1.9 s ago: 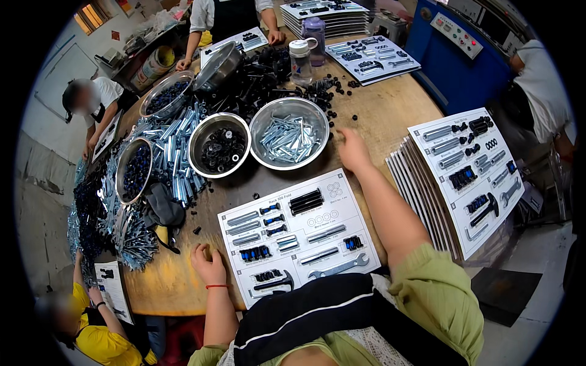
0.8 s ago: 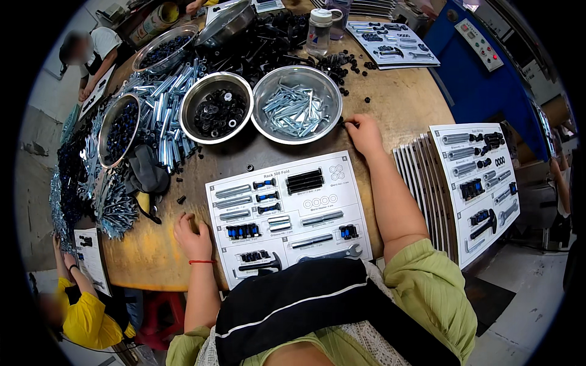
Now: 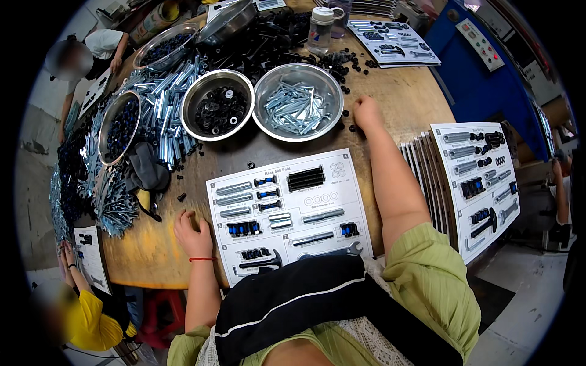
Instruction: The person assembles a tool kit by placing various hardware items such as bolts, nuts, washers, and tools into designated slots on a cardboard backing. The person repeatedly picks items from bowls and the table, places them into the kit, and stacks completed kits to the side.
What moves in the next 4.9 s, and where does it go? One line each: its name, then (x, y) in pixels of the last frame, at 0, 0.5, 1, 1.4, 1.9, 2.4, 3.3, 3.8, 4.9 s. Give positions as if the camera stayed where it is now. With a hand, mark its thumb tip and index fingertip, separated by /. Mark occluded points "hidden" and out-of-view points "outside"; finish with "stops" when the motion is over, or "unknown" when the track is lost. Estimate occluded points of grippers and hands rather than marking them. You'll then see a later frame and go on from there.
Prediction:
bunch of black nuts: hidden hidden (361, 115) (350, 114) (349, 119) (348, 115) (342, 171) (335, 178) (336, 175)
left hand: (200, 220)/(192, 214) (199, 219)/(190, 212) (200, 222)/(192, 214) (199, 221)/(191, 214) (200, 221)/(192, 215) (200, 222)/(192, 215) (201, 222)/(193, 216) (198, 228)/(190, 222) (194, 238)/(186, 231)
right hand: (356, 105)/(357, 105) (373, 92)/(370, 80) (354, 125)/(360, 110) (343, 125)/(347, 111) (345, 130)/(347, 110) (338, 122)/(345, 115) (341, 180)/(334, 169) (331, 184)/(324, 168) (225, 131)/(227, 121)

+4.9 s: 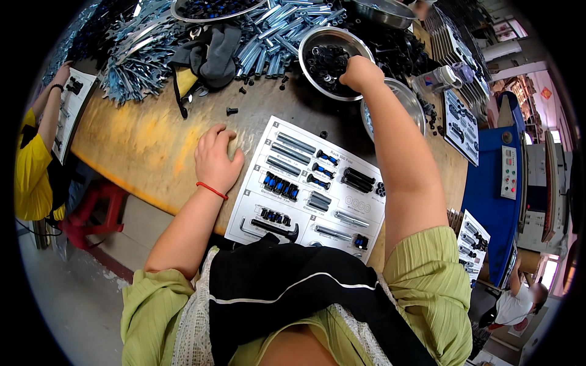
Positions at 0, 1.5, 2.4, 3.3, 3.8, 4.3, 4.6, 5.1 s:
white hardware kit card: (311, 192) (311, 192) (311, 192) (318, 191) (320, 193) (331, 206) (329, 205) (428, 237)
bunch of black washers: (343, 78) (387, 204) (389, 206) (388, 215) stops
left hand: (236, 150)/(232, 136) (363, 228)/(372, 202) (363, 227)/(370, 199) (285, 180)/(279, 169) (265, 167)/(273, 164) (255, 180)/(278, 176) (247, 174)/(272, 166) (413, 227)/(418, 211)
right hand: (345, 80)/(350, 74) (384, 205)/(387, 201) (384, 210)/(387, 204) (382, 242)/(392, 229) (397, 242)/(402, 228) (421, 263)/(427, 243) (414, 254)/(421, 237) (485, 260)/(481, 252)

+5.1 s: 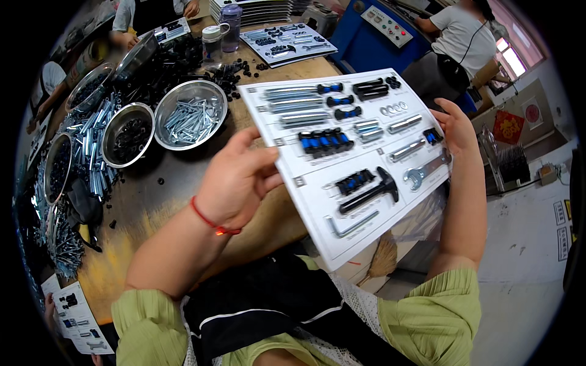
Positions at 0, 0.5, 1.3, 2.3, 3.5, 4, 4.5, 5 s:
white hardware kit card: (357, 142) (435, 122) stops
white hardware kit card: (81, 320) (81, 320) (81, 320) (119, 305) (170, 261) (239, 202) (234, 196) (238, 197)
silver metal pin: hidden hidden hidden hidden hidden hidden (102, 146) (186, 183)
left hand: (276, 147)/(281, 128) (419, 110)/(405, 101) (378, 126)/(371, 129) (98, 345)/(105, 354) (157, 308)/(153, 318) (145, 219)/(139, 223) (106, 152)/(105, 164) (164, 190)/(161, 184)
right hand: (443, 102)/(433, 101) (479, 100)/(472, 102) (514, 120)/(506, 107) (129, 263)/(117, 235) (232, 153)/(241, 139) (309, 121)/(302, 119) (306, 116)/(299, 119) (303, 116)/(297, 119)

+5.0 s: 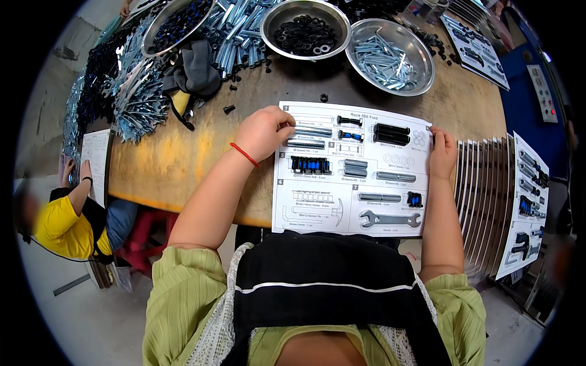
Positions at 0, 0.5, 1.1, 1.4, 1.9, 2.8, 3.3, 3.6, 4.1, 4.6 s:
silver metal pin: hidden hidden (248, 47) (288, 84) (317, 114) (310, 114) stops
pair of blue-tipped black bolts: hidden hidden hidden hidden hidden hidden (197, 3) outside (354, 132) (354, 144)
left hand: (291, 131)/(290, 124) (260, 76)/(251, 70) (249, 53)/(241, 60) (272, 88)/(272, 83) (299, 114)/(301, 108) (194, 13)/(187, 8) (203, 9)/(194, 18) outside/(218, 4) (348, 135)/(341, 130) (348, 147)/(344, 142)
right hand: (438, 131)/(432, 129) (440, 133)/(434, 131) (440, 131)/(434, 129) (439, 129)/(434, 127) (440, 129)/(435, 126) (439, 132)/(435, 131) (438, 129)/(434, 128) (439, 127)/(438, 123) (362, 140)/(364, 132) (361, 149)/(363, 145)

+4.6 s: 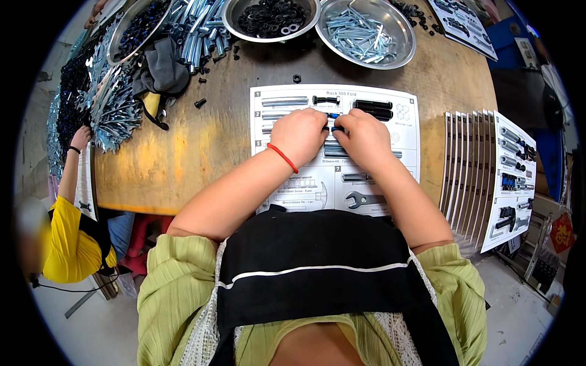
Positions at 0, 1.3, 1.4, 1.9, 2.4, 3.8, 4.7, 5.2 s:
steel bowl of black washers: (271, 12) outside outside (240, 1) (248, 27) stops
bunch of short black screws: hidden hidden hidden hidden (293, 57) (304, 78) (283, 186) (284, 189)
left hand: (324, 133)/(319, 128) (199, 3)/(207, 4) (194, 2)/(203, 4) (213, 20)/(217, 20) (259, 77)/(256, 73) (279, 70)/(274, 73) (273, 187)/(274, 183) (279, 199)/(276, 185)
right hand: (338, 134)/(340, 129) (346, 113)/(347, 106) (322, 92)/(322, 80) (281, 41)/(286, 28) (289, 62)/(285, 50) (310, 77)/(316, 73) (287, 188)/(286, 184) (292, 198)/(287, 187)

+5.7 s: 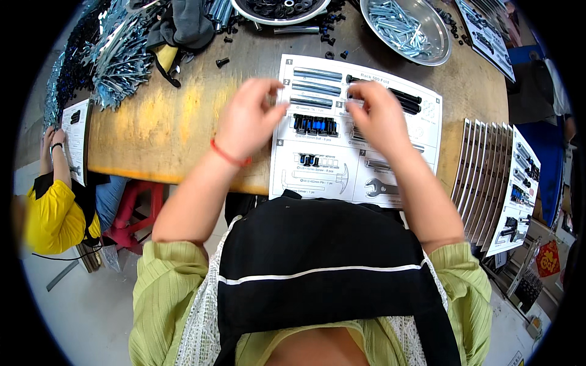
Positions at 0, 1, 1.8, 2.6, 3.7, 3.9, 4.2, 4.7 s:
bunch of short black screws: hidden (333, 29) (344, 59) (337, 162) (331, 156) (329, 163) stops
left hand: (285, 106)/(283, 87) (334, 41)/(323, 40) (325, 48)/(323, 46) (327, 169)/(331, 157) (325, 165)/(330, 148) (320, 162)/(322, 135) (258, 98)/(251, 85) (238, 83)/(238, 79)
right hand: (348, 105)/(349, 92) (341, 30)/(339, 26) (365, 71)/(366, 69) (342, 168)/(344, 162) (338, 167)/(344, 165) (338, 173)/(346, 169) (349, 140)/(357, 130) outside

